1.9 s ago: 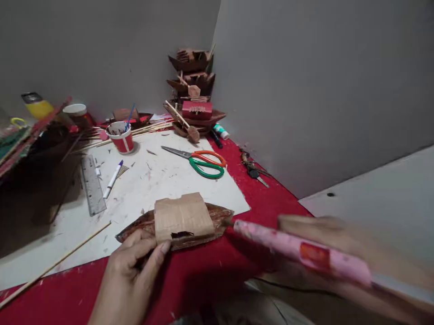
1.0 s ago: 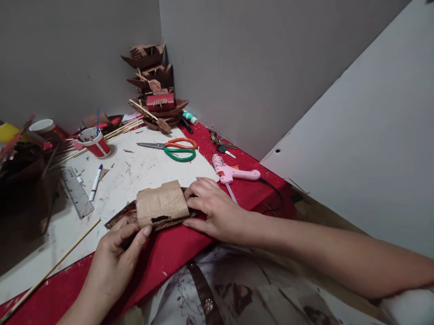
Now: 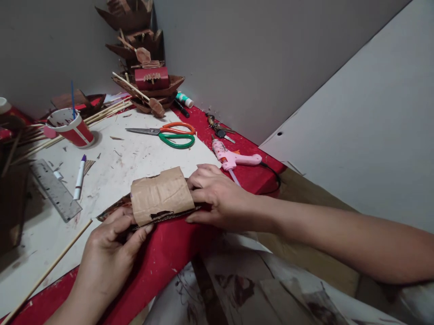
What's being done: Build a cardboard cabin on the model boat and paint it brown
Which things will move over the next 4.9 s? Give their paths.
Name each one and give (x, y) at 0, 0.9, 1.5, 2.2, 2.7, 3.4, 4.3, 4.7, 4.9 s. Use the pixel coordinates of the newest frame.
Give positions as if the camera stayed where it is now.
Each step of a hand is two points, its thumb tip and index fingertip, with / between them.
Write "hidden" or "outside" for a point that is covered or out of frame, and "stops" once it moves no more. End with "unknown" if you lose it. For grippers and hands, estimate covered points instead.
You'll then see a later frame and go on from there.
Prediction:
model boat with cardboard cabin: (160, 199) (158, 198) (160, 198) (157, 196) (141, 189) (155, 183) (147, 192) (170, 186) (172, 192)
left hand: (152, 227)/(157, 219) (155, 230)/(162, 218) (154, 229)/(163, 219) (156, 225)/(160, 212) (147, 215)/(144, 200) (115, 240)/(102, 214) (141, 216)/(113, 193) (172, 226)/(143, 205) (149, 220)/(130, 199)
right hand: (185, 219)/(186, 209) (189, 208)/(192, 207) (189, 214)/(192, 208) (184, 210)/(186, 208) (171, 201)/(173, 196) (184, 188)/(181, 185) (179, 164)/(164, 154) (191, 186)/(184, 190) (196, 179)/(183, 186)

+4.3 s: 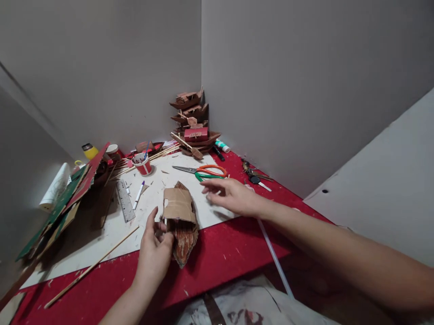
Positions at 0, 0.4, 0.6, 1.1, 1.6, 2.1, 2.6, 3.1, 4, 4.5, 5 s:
model boat with cardboard cabin: (180, 215) (198, 215) (199, 221) (191, 204) (190, 201) (189, 198) (189, 196) (189, 197) (192, 203) stops
pink hot glue gun: (258, 201) (258, 201) (258, 201) (260, 201) (261, 201) (258, 196) hidden hidden (227, 218) (219, 220) (288, 218)
left hand: (172, 230)/(158, 209) (190, 243)/(175, 223) (176, 232)/(168, 216) (182, 220)/(181, 223) (180, 207)/(176, 215) (179, 199)/(172, 204) (177, 195)/(173, 203) (176, 202)/(174, 206) (179, 215)/(176, 222) (182, 219)/(182, 225) (182, 219)/(182, 224)
right hand: (206, 199)/(197, 189) (216, 221)/(210, 223) (221, 216)/(209, 219) (226, 201)/(221, 194) (278, 219)/(270, 202) (275, 205)/(263, 192) unknown

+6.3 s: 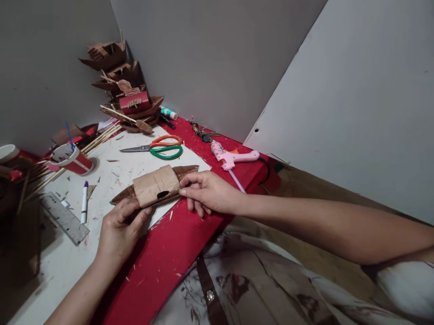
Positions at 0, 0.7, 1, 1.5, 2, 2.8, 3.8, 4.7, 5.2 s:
model boat with cardboard cabin: (156, 187) (156, 191) (152, 189) (150, 189) (155, 167) (65, 202) (166, 215) (117, 211) (118, 215)
left hand: (150, 211)/(152, 205) (151, 209)/(152, 206) (146, 208)/(146, 205) (150, 209)/(148, 205) (114, 215)/(89, 192) outside/(49, 174) (143, 184)/(162, 182) (77, 197)/(115, 187) (78, 194)/(118, 182)
right hand: (180, 192)/(181, 192) (175, 200)/(174, 204) (170, 199)/(165, 194) (165, 202)/(167, 203) (168, 185)/(169, 184) outside/(101, 270) (132, 152)/(122, 151) (113, 175)/(100, 164) (110, 177)/(108, 179)

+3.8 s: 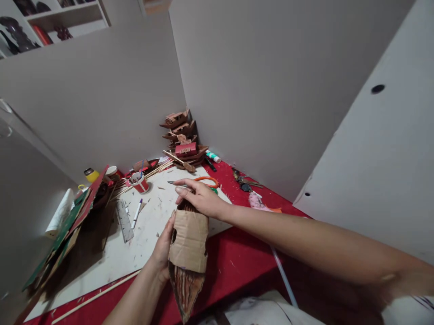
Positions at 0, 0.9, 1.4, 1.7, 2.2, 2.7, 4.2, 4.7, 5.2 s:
model boat with cardboard cabin: (189, 244) (157, 225) (158, 228) (161, 227) (165, 235) hidden (165, 235) (153, 236) (162, 247)
left hand: (178, 212)/(194, 215) (140, 207)/(161, 208) (142, 206)/(163, 205) (144, 206)/(166, 208) (153, 208)/(170, 206) unknown
right hand: (176, 189)/(171, 186) (162, 202)/(157, 192) (160, 202)/(158, 202) (165, 198)/(161, 190) (149, 212)/(140, 213) (160, 188)/(155, 191) (150, 214)/(149, 214) (169, 192)/(165, 187) (176, 202)/(166, 200)

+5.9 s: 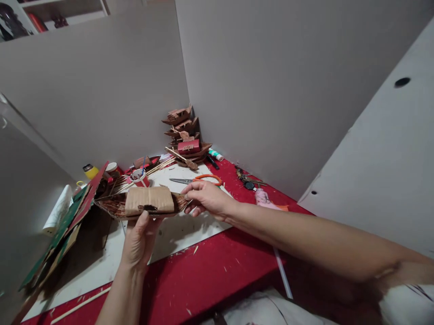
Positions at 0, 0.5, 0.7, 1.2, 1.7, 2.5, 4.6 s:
model boat with cardboard cabin: (148, 203) (146, 203) (153, 206) (161, 210) (174, 202) (178, 220) (177, 253)
left hand: (148, 208)/(142, 194) (142, 205)/(136, 194) (151, 207)/(145, 195) (161, 212)/(151, 199) (162, 220)/(146, 213) (175, 235)/(160, 213) (155, 225)/(171, 226)
right hand: (184, 197)/(183, 193) (195, 190)/(190, 194) (177, 221)/(172, 207) (171, 222)/(166, 223) (189, 209)/(182, 209) (192, 231)/(185, 226) (193, 246)/(182, 241)

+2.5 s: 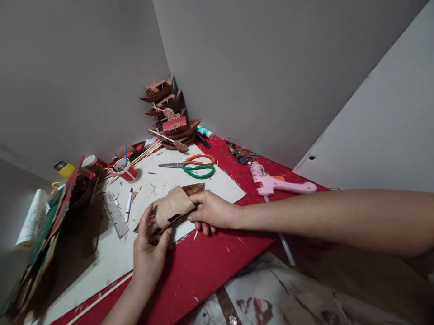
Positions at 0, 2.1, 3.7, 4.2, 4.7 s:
model boat with cardboard cabin: (172, 209) (174, 250) (159, 211) (157, 213) (153, 208)
left hand: (171, 228)/(151, 206) (147, 222)/(165, 219) (154, 229)/(146, 213) (148, 235)/(155, 216) (148, 225)/(152, 212)
right hand: (189, 218)/(181, 214) (192, 237)/(179, 233) (200, 173)/(196, 167) (201, 162)/(203, 157) outside

